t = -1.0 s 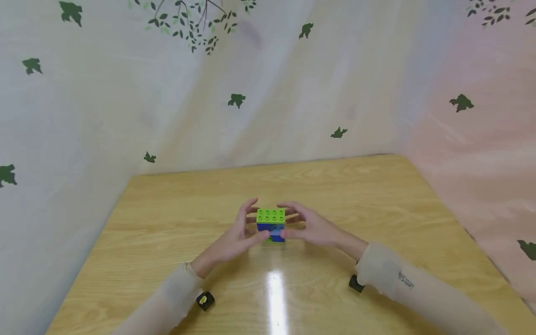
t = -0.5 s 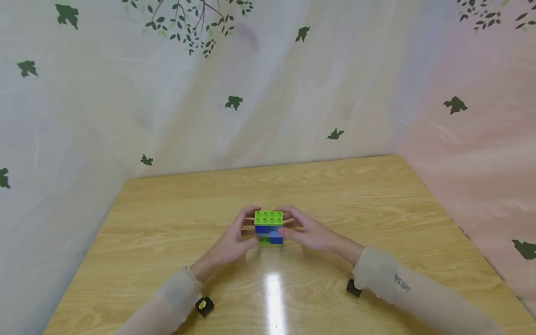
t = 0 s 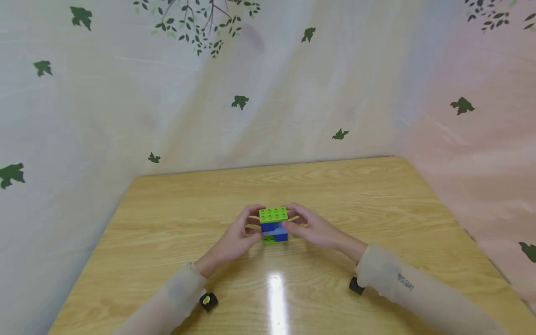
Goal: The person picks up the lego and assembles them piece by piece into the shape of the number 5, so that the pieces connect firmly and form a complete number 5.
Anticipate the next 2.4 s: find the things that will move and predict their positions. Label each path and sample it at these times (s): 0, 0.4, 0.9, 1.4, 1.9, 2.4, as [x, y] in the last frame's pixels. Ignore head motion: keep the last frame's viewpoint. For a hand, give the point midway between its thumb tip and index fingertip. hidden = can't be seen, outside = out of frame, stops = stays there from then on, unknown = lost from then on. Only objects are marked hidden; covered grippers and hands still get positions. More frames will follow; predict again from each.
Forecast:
green and blue lego number 5: [274, 226] [275, 222] [276, 216] [273, 218] [275, 212] [274, 211]
left hand: [265, 221] [265, 212] [264, 203] [262, 204] [267, 202] [267, 201]
right hand: [281, 217] [283, 205] [284, 194] [280, 197] [281, 194] [281, 200]

